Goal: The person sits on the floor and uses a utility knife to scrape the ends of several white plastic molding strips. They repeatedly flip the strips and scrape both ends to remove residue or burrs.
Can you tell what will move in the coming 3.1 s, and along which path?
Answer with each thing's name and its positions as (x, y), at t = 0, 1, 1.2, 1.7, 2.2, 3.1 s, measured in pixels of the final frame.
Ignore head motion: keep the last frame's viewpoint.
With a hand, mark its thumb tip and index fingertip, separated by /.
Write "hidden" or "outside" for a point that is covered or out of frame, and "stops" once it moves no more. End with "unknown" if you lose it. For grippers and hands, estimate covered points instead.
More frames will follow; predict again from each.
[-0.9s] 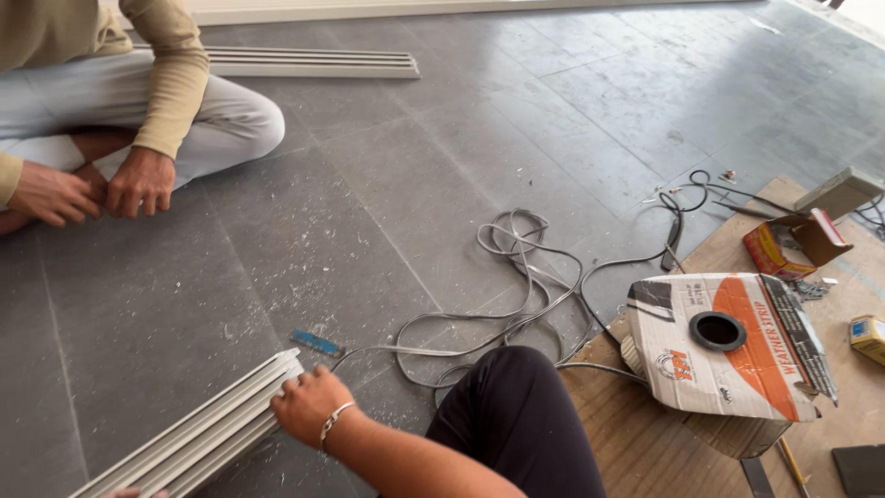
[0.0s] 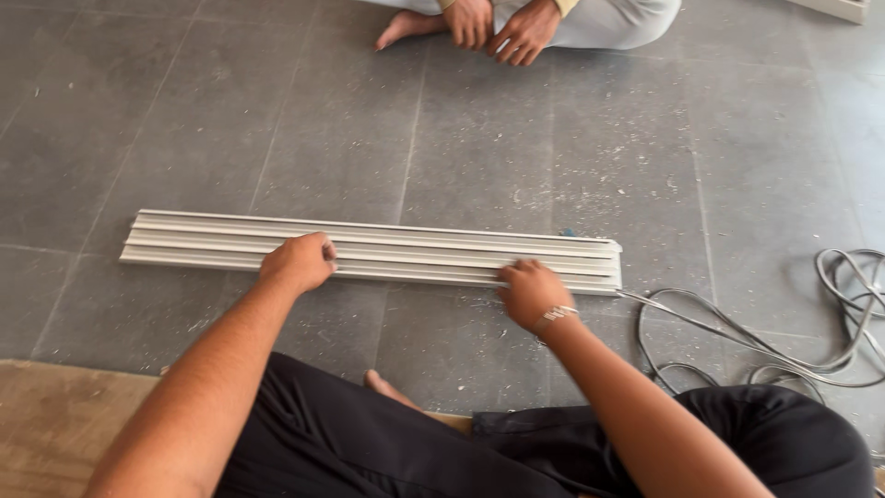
white grooved molding strip: (371, 252) (423, 248) (468, 250) (475, 253) (469, 252) (242, 241)
long gray weather strip cord: (754, 343) (725, 302) (746, 292) (760, 295) (793, 302) (676, 317)
left hand: (338, 268)/(332, 258) (269, 252)/(259, 237) (258, 245)/(243, 231) (209, 254)/(188, 245) (242, 260)/(229, 254) (387, 286)/(388, 289)
right hand: (499, 288)/(504, 278) (482, 276)/(500, 273) (517, 279)/(532, 278) (528, 282)/(541, 279) (588, 290)/(594, 280) (460, 308)/(458, 298)

